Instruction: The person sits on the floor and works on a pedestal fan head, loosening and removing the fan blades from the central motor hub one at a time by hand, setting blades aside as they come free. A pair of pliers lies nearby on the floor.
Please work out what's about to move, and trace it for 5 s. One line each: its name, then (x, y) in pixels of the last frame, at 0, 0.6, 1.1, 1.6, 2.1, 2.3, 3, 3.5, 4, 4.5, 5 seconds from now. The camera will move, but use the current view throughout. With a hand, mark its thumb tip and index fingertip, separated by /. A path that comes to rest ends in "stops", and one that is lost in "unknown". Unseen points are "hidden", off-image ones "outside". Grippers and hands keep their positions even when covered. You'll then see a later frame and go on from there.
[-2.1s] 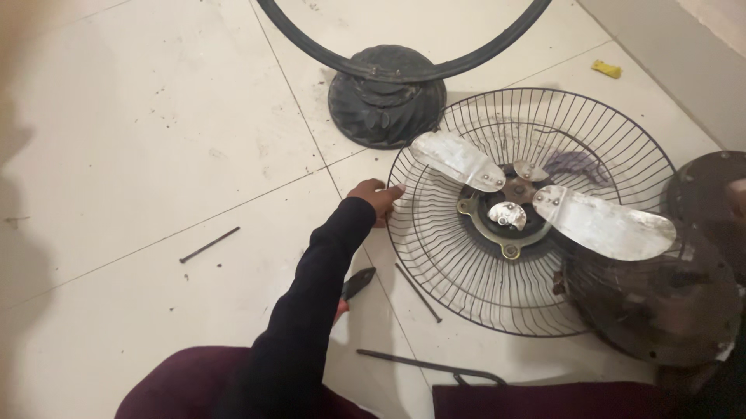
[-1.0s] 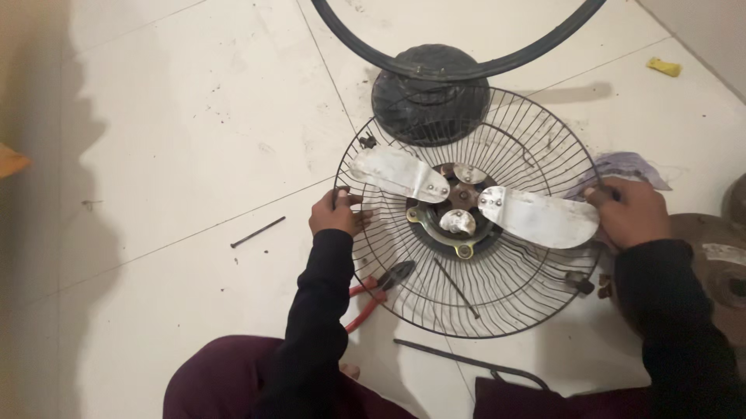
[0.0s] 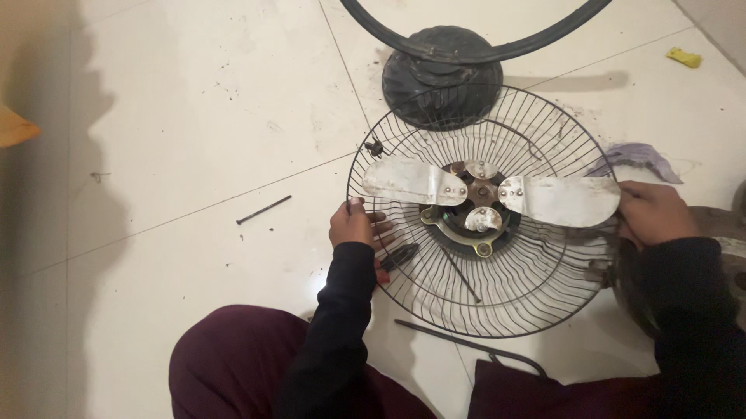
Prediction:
silver fan blade assembly: (483, 192) (483, 192) (483, 191) (482, 189) (490, 189) (504, 192) (517, 194) (522, 199) stops
folded brown sandpaper: hidden hidden (644, 200) (603, 199) (537, 200) (555, 194) (547, 187) (549, 192) (548, 190) (571, 219) (549, 212)
left hand: (354, 199)/(368, 198) (356, 198)/(370, 200) (359, 194)/(372, 197) (402, 177)/(378, 157) (475, 207)/(459, 219) (498, 208)/(479, 213) (518, 199)/(515, 215) (520, 200)/(515, 223) (524, 204)/(521, 228) (521, 201)/(532, 220) (523, 203)/(526, 230)
right hand: (614, 189)/(606, 188) (620, 188)/(605, 189) (618, 187)/(609, 187) (625, 165)/(616, 130) (546, 178)/(543, 155) (555, 176)/(547, 157) (544, 193)/(539, 183) (538, 195)/(550, 190) (543, 189)/(553, 189) (562, 194)/(569, 190) (544, 191)/(551, 199)

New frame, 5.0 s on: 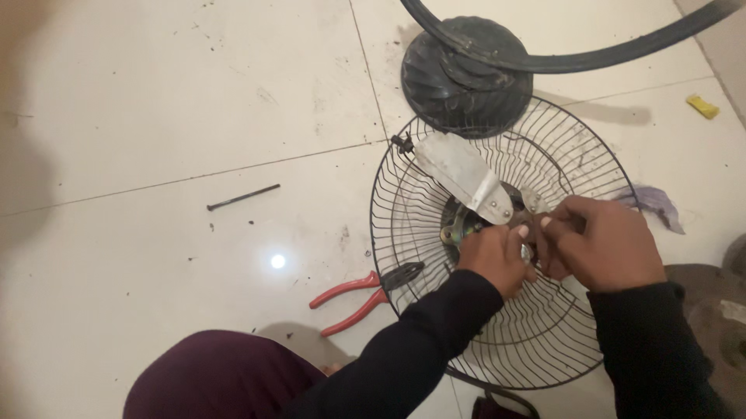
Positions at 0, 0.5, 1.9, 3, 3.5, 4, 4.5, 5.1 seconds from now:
folded brown sandpaper: (550, 240) (560, 235) (588, 247) (578, 230) (576, 238) (568, 237) (571, 225) (577, 225)
left hand: (526, 227)/(522, 254) (535, 233)/(527, 253) (516, 228)/(522, 258) (533, 235)/(530, 245) (532, 233)/(521, 245) (533, 235)/(526, 250) (534, 236)/(522, 247) (542, 247)/(533, 233)
right hand: (551, 218)/(553, 226) (563, 220)/(569, 229) (574, 239)/(584, 227) (556, 221)/(573, 233) (554, 220)/(568, 235) (550, 226)/(565, 229) (554, 224)/(558, 215) (560, 223)/(566, 221)

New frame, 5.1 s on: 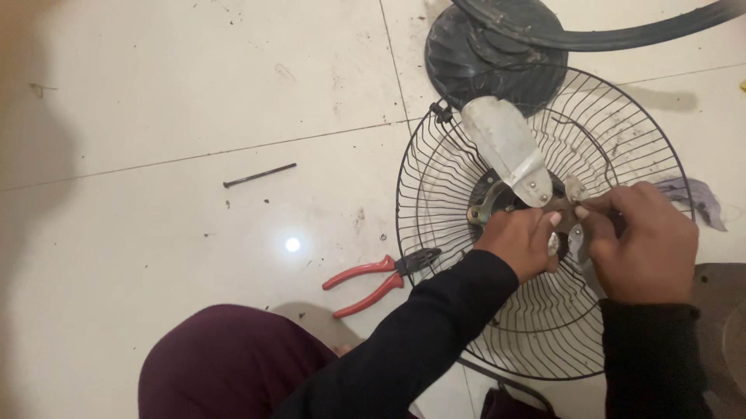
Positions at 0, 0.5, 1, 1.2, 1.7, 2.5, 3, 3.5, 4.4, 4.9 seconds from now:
folded brown sandpaper: (606, 218) (607, 228) (609, 220) (612, 222) (602, 234) (603, 242) (586, 250) (603, 237) (652, 264) (582, 272)
left hand: (565, 239)/(556, 225) (564, 227)/(550, 233) (568, 230)/(555, 234) (567, 220)/(553, 233) (564, 232)/(549, 233) (572, 224)/(559, 235) (568, 224)/(556, 239) (572, 224)/(559, 238) (557, 222)/(555, 243) (563, 222)/(551, 245)
right hand: (587, 214)/(594, 213) (587, 222)/(596, 221) (594, 219)/(604, 227) (589, 219)/(599, 222) (581, 225)/(592, 237) (588, 229)/(600, 244) (586, 232)/(594, 243) (584, 238)/(595, 251) (624, 247)/(636, 236) (587, 237)/(597, 234)

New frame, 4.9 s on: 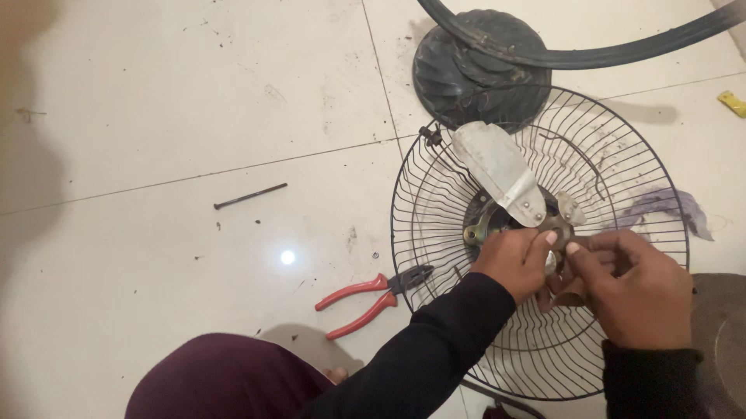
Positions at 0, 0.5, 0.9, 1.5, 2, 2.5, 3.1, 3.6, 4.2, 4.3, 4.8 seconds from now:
silver fan blade assembly: (556, 230) (556, 233) (561, 235) (564, 237) (565, 236) (567, 236) (563, 238) (558, 238) (544, 230) (538, 228) (546, 236)
folded brown sandpaper: (575, 284) (567, 265) (574, 283) (572, 283) (577, 273) (581, 275) (565, 271) (557, 264) (544, 258) (536, 255) (536, 269)
left hand: (554, 234)/(544, 257) (559, 234)/(550, 254) (563, 242)/(555, 258) (565, 241)/(557, 259) (566, 249)/(567, 254) (567, 246)/(559, 258) (560, 246)/(553, 255) (547, 239)/(539, 250) (527, 227)/(517, 237) (527, 228)/(519, 236) (529, 233)/(517, 244)
right hand: (578, 248)/(588, 246) (582, 223)/(595, 235) (582, 239)/(597, 243) (589, 242)/(605, 248) (589, 242)/(600, 239) (592, 243)/(598, 247) (589, 239)/(598, 235) (574, 242)/(581, 235) (549, 231)/(557, 228) (551, 230)/(560, 225) (551, 229)/(557, 230)

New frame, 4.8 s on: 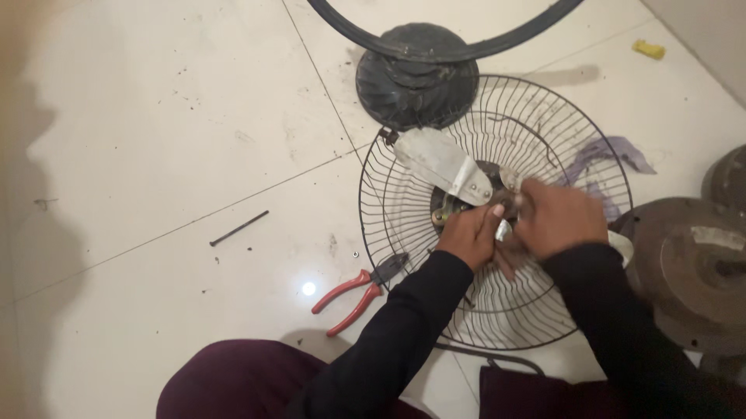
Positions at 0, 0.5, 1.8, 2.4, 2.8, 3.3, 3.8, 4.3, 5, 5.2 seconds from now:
silver fan blade assembly: (504, 204) (491, 197) (488, 194) (488, 194) (488, 194) (488, 194) (491, 195) (498, 195) (511, 195) (513, 197)
folded brown sandpaper: (515, 237) (570, 279) (502, 265) (666, 272) (560, 237) (553, 227) (550, 200) (532, 199) (537, 207) (529, 185)
left hand: (500, 206)/(495, 219) (477, 197)/(497, 215) (504, 297)/(498, 280) (494, 372)/(494, 363) (311, 198)/(297, 210) (305, 169)/(283, 164) (484, 227)/(460, 181) (487, 232)/(470, 202) (515, 206)/(490, 197) (517, 214)/(494, 208)
right hand: (519, 198)/(526, 198) (585, 248)/(571, 247) (530, 253)/(527, 249) (665, 237)/(662, 234) (554, 237)/(546, 223) (554, 231)/(549, 217) (539, 199)/(549, 197) (522, 202)/(532, 195) (536, 205)/(547, 202) (529, 190)/(544, 191)

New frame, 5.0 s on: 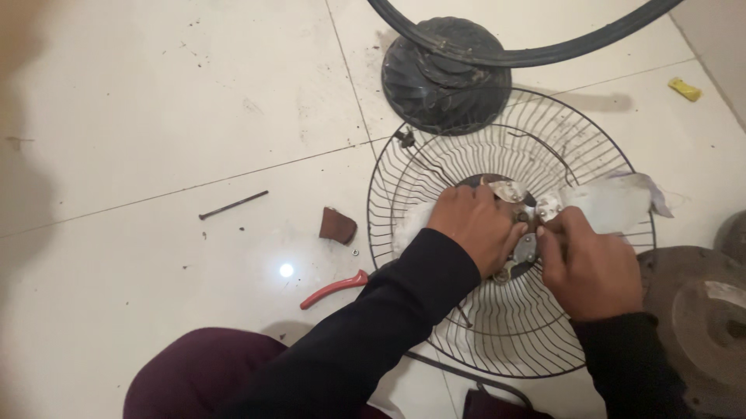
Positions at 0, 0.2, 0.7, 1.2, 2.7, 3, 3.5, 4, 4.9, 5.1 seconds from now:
folded brown sandpaper: (544, 230) (540, 207) (548, 231) (546, 207) (560, 239) (555, 244) (553, 243) (555, 246) (558, 245) (559, 231)
left hand: (524, 227)/(498, 213) (524, 235)/(500, 225) (528, 233)/(515, 218) (529, 237)/(502, 226) (521, 240)/(497, 223) (522, 243)/(498, 222) (530, 254)/(513, 222) (533, 253)/(514, 225) stops
right hand: (544, 228)/(556, 228) (539, 212)/(555, 215) (548, 225)/(559, 228) (551, 214)/(563, 223) (541, 236)/(550, 231) (535, 245)/(543, 239) (543, 236)/(552, 238) (545, 236)/(554, 240) (546, 237)/(552, 230) (546, 232)/(556, 234)

